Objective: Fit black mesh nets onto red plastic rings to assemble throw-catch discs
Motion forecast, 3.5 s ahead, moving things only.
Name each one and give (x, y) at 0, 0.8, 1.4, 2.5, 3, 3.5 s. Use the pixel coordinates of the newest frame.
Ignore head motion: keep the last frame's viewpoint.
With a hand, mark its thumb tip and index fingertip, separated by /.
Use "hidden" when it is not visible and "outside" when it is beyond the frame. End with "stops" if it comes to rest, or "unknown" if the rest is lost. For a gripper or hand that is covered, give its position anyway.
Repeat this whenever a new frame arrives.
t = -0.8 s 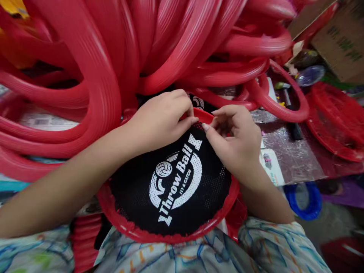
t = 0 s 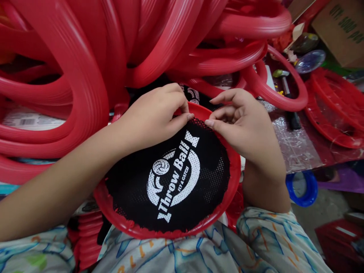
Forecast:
red ring with black Throw Ball mesh: (168, 171) (167, 172) (162, 169) (163, 169) (163, 168) (177, 169)
left hand: (189, 113)/(182, 118) (191, 115)/(183, 119) (182, 109)/(173, 114) (183, 110)/(176, 115) (183, 109)/(177, 114) (190, 100)/(191, 101)
right hand: (207, 120)/(210, 101) (210, 124)/(214, 109) (211, 134)/(218, 138) (221, 129)/(223, 136) (220, 127)/(223, 134) (204, 134)/(205, 102)

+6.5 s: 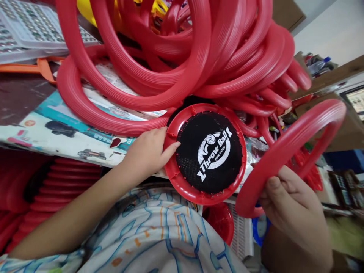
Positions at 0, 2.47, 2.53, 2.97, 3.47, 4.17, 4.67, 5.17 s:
red ring with black Throw Ball mesh: (205, 154) (279, 118) (280, 119) (281, 122) (263, 132) (243, 146) (224, 144) (179, 156)
ribbed red plastic ring: (293, 155) (354, 133) (357, 133) (358, 139) (302, 149) (261, 154) (243, 151) (189, 157)
left hand: (177, 141)/(171, 135) (281, 244)/(287, 220) (285, 245)/(290, 219) (290, 250)/(295, 221) (264, 233)/(280, 210) (256, 212)/(240, 184) (220, 168)/(207, 156) (150, 169)/(142, 146)

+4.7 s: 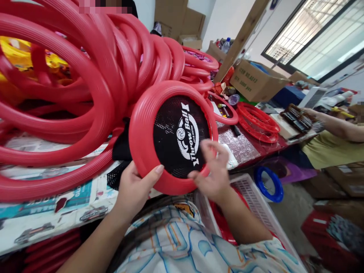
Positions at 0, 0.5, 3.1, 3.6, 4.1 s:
red ring with black Throw Ball mesh: (176, 137) (143, 167) (80, 237) (102, 238) (128, 223)
ribbed red plastic ring: (173, 137) (138, 167) (80, 230) (98, 228) (127, 210)
left hand: (162, 161)/(154, 157) (98, 200)/(84, 184) unknown
right hand: (189, 170)/(202, 138) (205, 158)/(199, 150) (135, 224)/(138, 201) (158, 211)/(158, 198) (154, 207)/(156, 197)

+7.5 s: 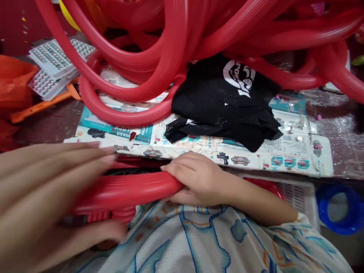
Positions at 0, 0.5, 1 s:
red ring with black Throw Ball mesh: (125, 195) (105, 211) (165, 210)
ribbed red plastic ring: (125, 188) (102, 196) (164, 195)
right hand: (163, 197)/(163, 169) (184, 197)/(178, 167) (197, 211)/(191, 185)

